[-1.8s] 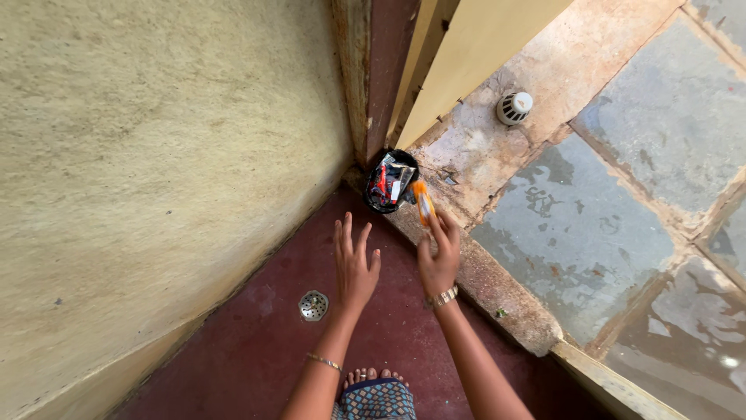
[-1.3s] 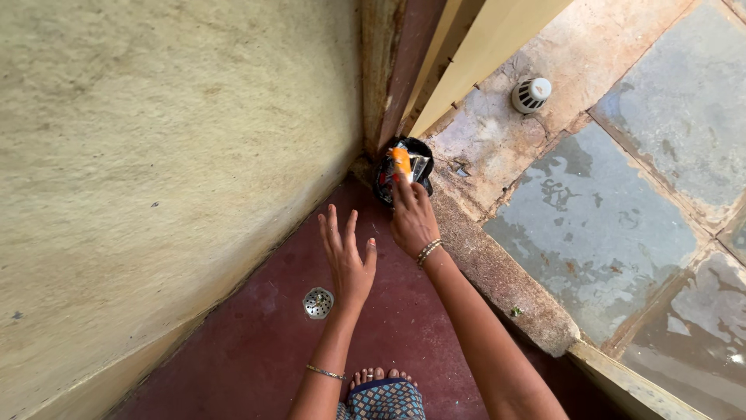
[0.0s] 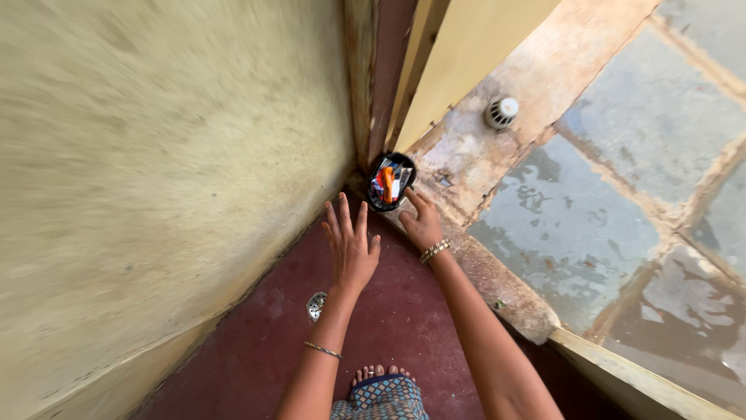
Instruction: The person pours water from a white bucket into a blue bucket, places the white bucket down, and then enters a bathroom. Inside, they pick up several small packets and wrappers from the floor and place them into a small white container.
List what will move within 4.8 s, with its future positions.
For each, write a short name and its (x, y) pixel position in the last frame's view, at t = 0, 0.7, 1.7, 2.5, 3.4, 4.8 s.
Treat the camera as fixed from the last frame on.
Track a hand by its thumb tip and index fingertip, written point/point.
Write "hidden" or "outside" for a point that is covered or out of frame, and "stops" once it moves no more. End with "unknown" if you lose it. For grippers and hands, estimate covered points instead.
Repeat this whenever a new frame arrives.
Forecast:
left hand: (377, 237)/(363, 201) (436, 262)/(422, 201) outside/(654, 402) outside outside outside
right hand: (403, 213)/(407, 187) (542, 285)/(558, 249) outside outside outside outside

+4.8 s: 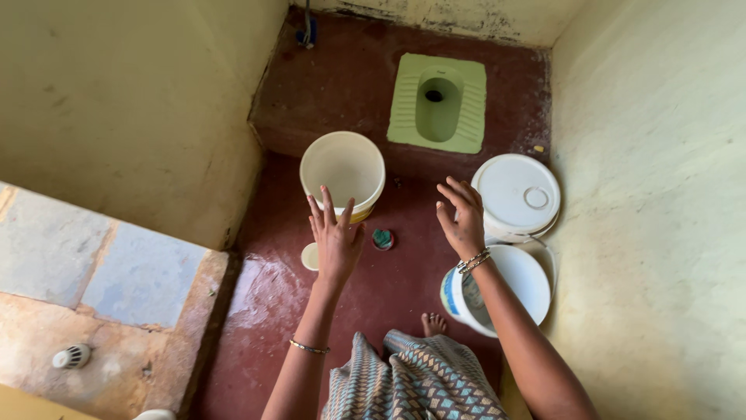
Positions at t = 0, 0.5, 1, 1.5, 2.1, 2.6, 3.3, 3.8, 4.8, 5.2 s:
small black and pink sachet: (397, 182) (397, 182) (397, 182) (397, 182) (397, 182) (397, 182) (397, 182) (397, 182) (403, 200) (399, 164)
left hand: (363, 226)/(353, 200) (406, 198)/(394, 173) (393, 196)/(377, 175) (369, 208)/(353, 194) (366, 223)/(360, 199) (339, 227)/(337, 202) (366, 223)/(335, 227) (397, 214)/(382, 196) (396, 218)/(381, 201) (400, 198)/(384, 182)
right hand: (440, 204)/(440, 188) (487, 177)/(483, 161) (444, 181)/(441, 166) (390, 201)/(387, 184) (377, 213)/(378, 187) (363, 221)/(359, 191) (392, 207)/(383, 186) (410, 207)/(409, 193) (404, 212)/(407, 203) (403, 179)/(403, 167)

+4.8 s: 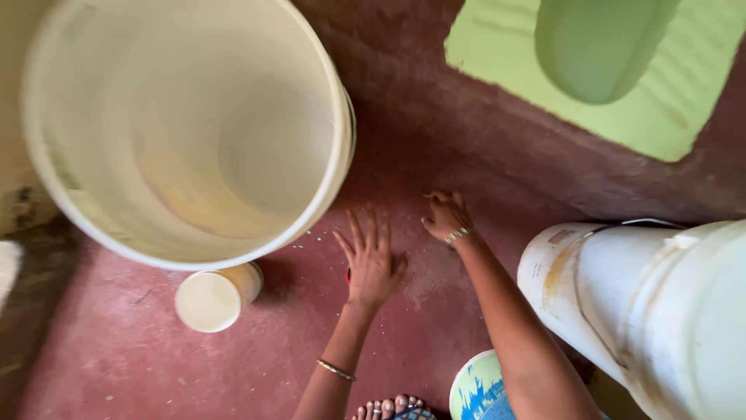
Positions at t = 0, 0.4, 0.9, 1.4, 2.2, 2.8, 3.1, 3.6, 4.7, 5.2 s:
small black and pink sachet: (429, 196) (460, 156) hidden hidden hidden hidden hidden hidden hidden hidden
left hand: (405, 255)/(382, 210) (433, 277)/(395, 212) unknown
right hand: (424, 219)/(435, 199) (456, 203)/(468, 163) unknown

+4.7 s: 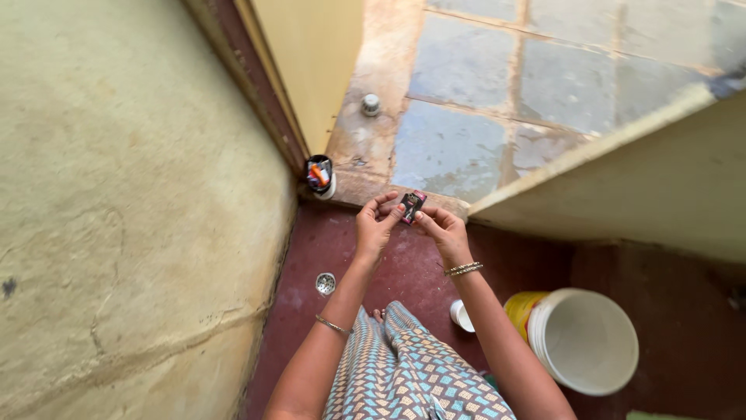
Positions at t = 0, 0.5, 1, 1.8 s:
small black and pink sachet: (411, 207) (373, 195) (342, 181) (331, 173)
left hand: (402, 208)/(395, 195) (339, 207)/(332, 201) (311, 199)/(298, 193) (316, 197)/(310, 190)
right hand: (420, 217)/(417, 213) (382, 199)/(383, 198) (348, 182)/(351, 181) (331, 182)/(332, 173)

